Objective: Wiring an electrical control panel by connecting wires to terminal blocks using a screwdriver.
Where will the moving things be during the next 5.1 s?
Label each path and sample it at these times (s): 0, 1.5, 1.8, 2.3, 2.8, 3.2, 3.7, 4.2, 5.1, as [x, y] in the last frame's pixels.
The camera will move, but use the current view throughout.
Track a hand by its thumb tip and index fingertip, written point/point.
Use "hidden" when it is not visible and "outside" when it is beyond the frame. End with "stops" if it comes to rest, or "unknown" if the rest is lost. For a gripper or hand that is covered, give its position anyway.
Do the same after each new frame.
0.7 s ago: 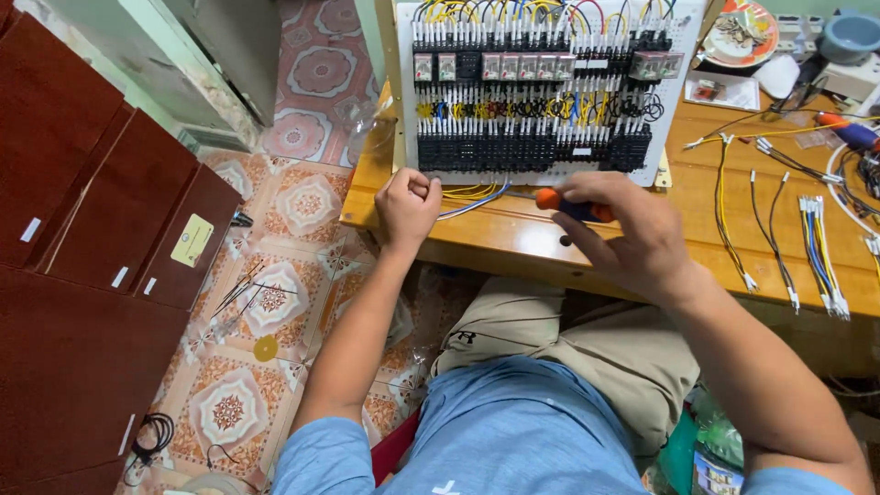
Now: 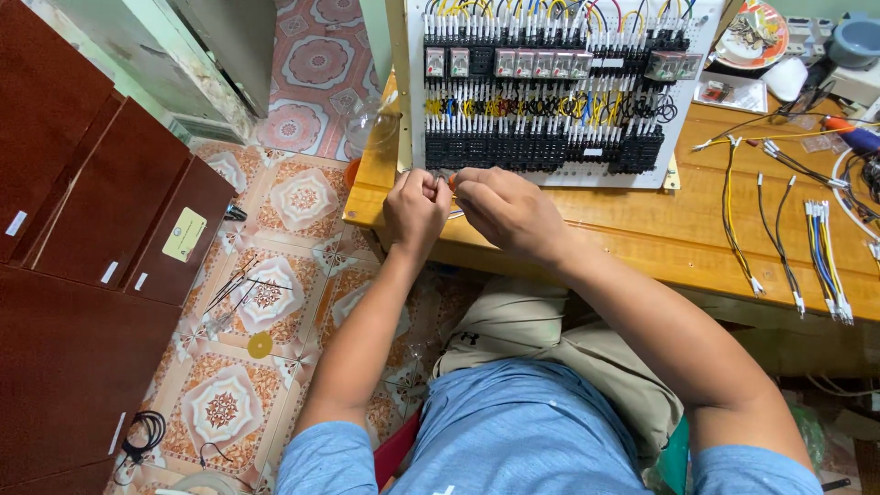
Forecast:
orange and blue screwdriver: [452, 182] hidden hidden hidden hidden hidden hidden [504, 175] [562, 206]
bunch of blue, white and yellow panel wires: [454, 213] [495, 192] [496, 191] [497, 188] [499, 188] [499, 187] [501, 189] [469, 209] [505, 198]
left hand: [438, 184]/[433, 191] [425, 215]/[417, 213] [421, 225]/[412, 222] [419, 230]/[410, 227] [418, 234]/[410, 232] [416, 238]/[409, 236] [445, 199]/[438, 196] [461, 196]/[450, 184] [512, 204]/[504, 197]
right hand: [457, 200]/[455, 193] [408, 211]/[401, 205] [424, 201]/[407, 191] [436, 201]/[430, 195] [434, 196]/[418, 185] [434, 197]/[429, 193] [427, 194]/[416, 187] [496, 179]/[506, 164] [550, 206]/[562, 199]

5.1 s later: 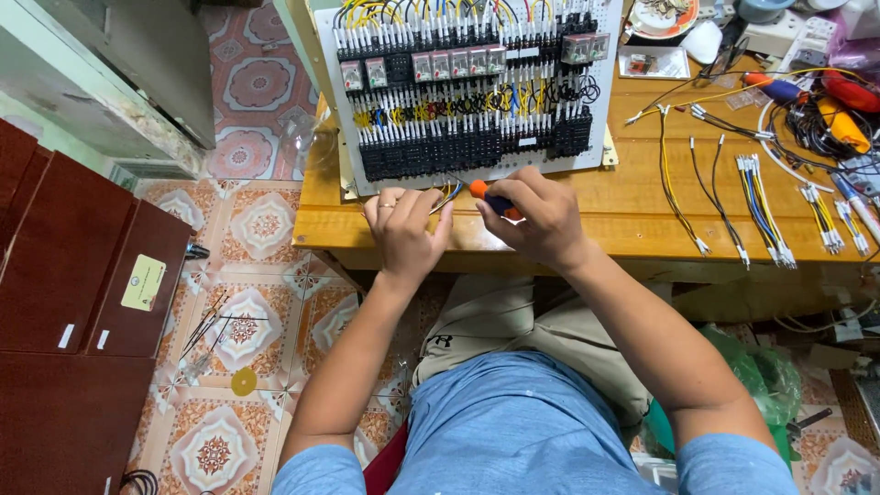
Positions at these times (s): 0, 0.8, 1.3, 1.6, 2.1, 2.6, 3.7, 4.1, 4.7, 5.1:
orange and blue screwdriver: [492, 201] [468, 191] hidden hidden hidden hidden hidden hidden hidden [557, 209]
bunch of blue, white and yellow panel wires: [443, 199] [439, 203] [373, 215] [373, 216] [376, 222] [377, 222] [376, 222] [375, 221] [376, 222] [418, 209]
right hand: [482, 202]/[491, 194] [469, 197]/[470, 188] [446, 208]/[446, 197] [448, 205]/[448, 204] [451, 202]/[449, 193] [458, 205]/[442, 182] [444, 204]/[427, 185] [444, 206]/[434, 190] [454, 203]/[457, 196] [568, 163]/[564, 174]

